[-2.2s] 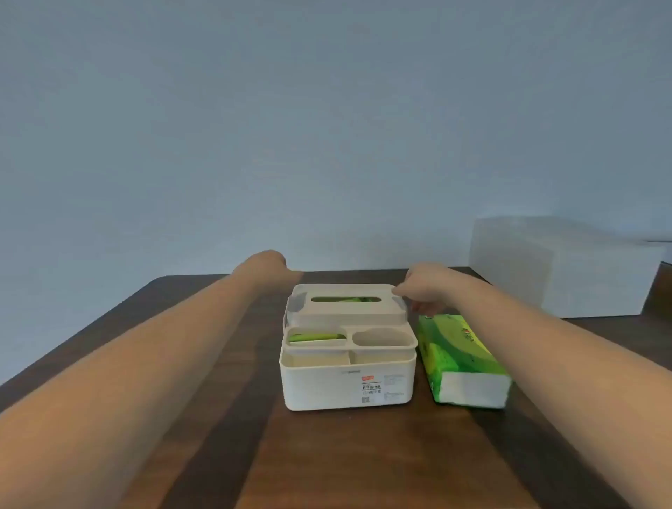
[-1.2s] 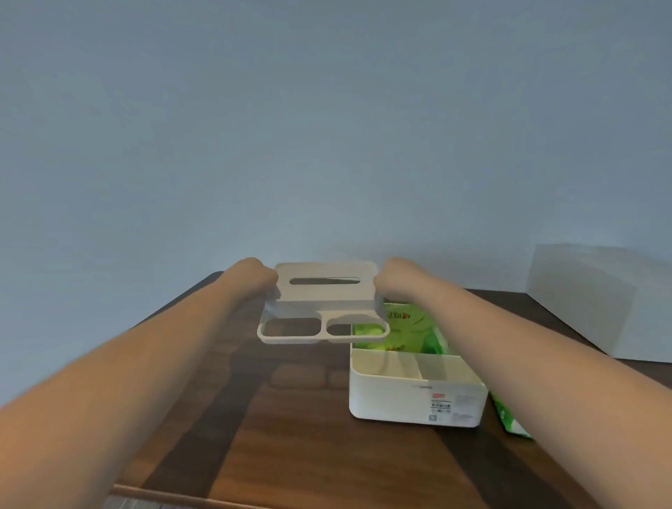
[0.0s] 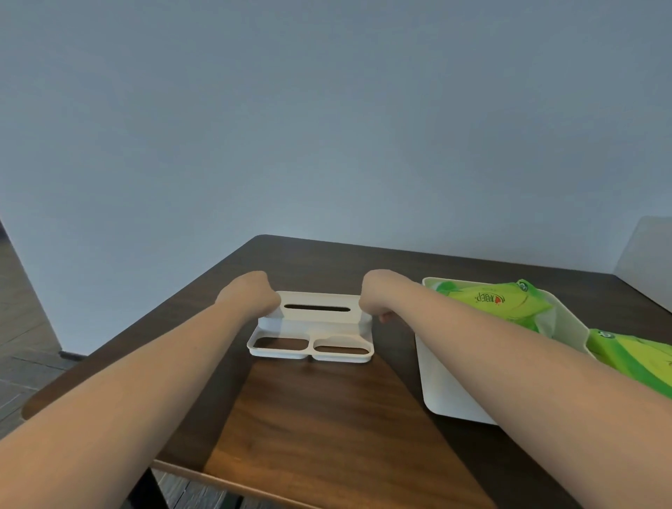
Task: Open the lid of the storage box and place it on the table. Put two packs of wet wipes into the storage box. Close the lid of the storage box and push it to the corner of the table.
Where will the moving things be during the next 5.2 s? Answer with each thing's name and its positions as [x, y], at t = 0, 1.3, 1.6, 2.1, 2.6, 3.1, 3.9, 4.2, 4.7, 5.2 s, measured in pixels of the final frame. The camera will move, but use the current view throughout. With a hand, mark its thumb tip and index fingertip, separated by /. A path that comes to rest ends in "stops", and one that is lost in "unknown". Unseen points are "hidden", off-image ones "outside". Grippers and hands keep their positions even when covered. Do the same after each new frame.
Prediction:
white slotted box lid: [314, 324] [365, 340] [365, 340] [365, 340] [365, 340] [365, 340] [317, 326] [319, 311] [440, 271] [519, 324]
thin green wipes pack: [496, 301] [521, 303] [509, 243] [441, 270] [420, 277] [427, 282] stops
thick green wipes pack: [635, 359] outside [669, 386] [568, 275] [524, 316] [536, 330] [527, 315] stops
left hand: [264, 294]/[265, 294] [469, 282]/[466, 284] [453, 231]/[450, 235] [404, 260]/[409, 259] [407, 277]/[401, 276] [353, 260]/[350, 258] [282, 304]/[267, 291] [282, 293]/[261, 274] [370, 245]/[350, 226] [428, 286]/[420, 268]
right hand: [376, 302]/[380, 315] [600, 367]/[613, 329] [614, 348]/[618, 306] [529, 267]/[513, 207] [494, 324]/[443, 279] [464, 299]/[445, 280] [357, 328]/[364, 317] [361, 306]/[365, 293] [498, 259]/[503, 261] [580, 314]/[591, 327]

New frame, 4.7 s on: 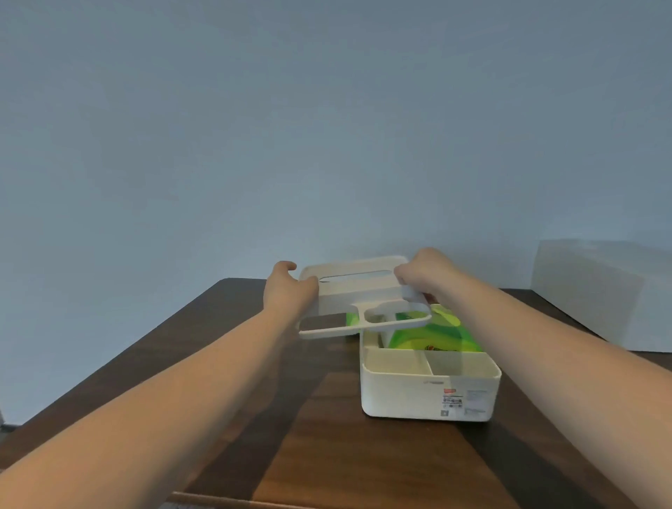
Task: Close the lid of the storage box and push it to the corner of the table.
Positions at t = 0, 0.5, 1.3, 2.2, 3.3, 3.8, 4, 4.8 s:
white slotted box lid: [359, 294] [427, 331] [423, 339] [424, 336] [431, 336] [484, 317] [514, 304] [528, 273]
white storage box: [428, 382] [428, 382] [428, 382] [428, 382] [422, 385] [470, 368] [499, 352] [523, 311]
thick green wipes pack: [434, 334] [434, 334] [434, 334] [434, 334] [430, 324] [483, 304] [511, 292] [524, 264]
left hand: [309, 279]/[295, 264] [361, 309]/[357, 295] [352, 321]/[363, 322] [366, 311]/[369, 321] [366, 349]/[365, 374] [415, 326]/[414, 343] [451, 307]/[449, 322] [481, 284]/[484, 295]
right hand: [409, 282]/[410, 283] [475, 320]/[481, 329] [475, 327]/[476, 336] [467, 310]/[471, 336] [503, 374]/[497, 393] [550, 375]/[544, 368] [570, 366]/[567, 351] [576, 299]/[574, 299]

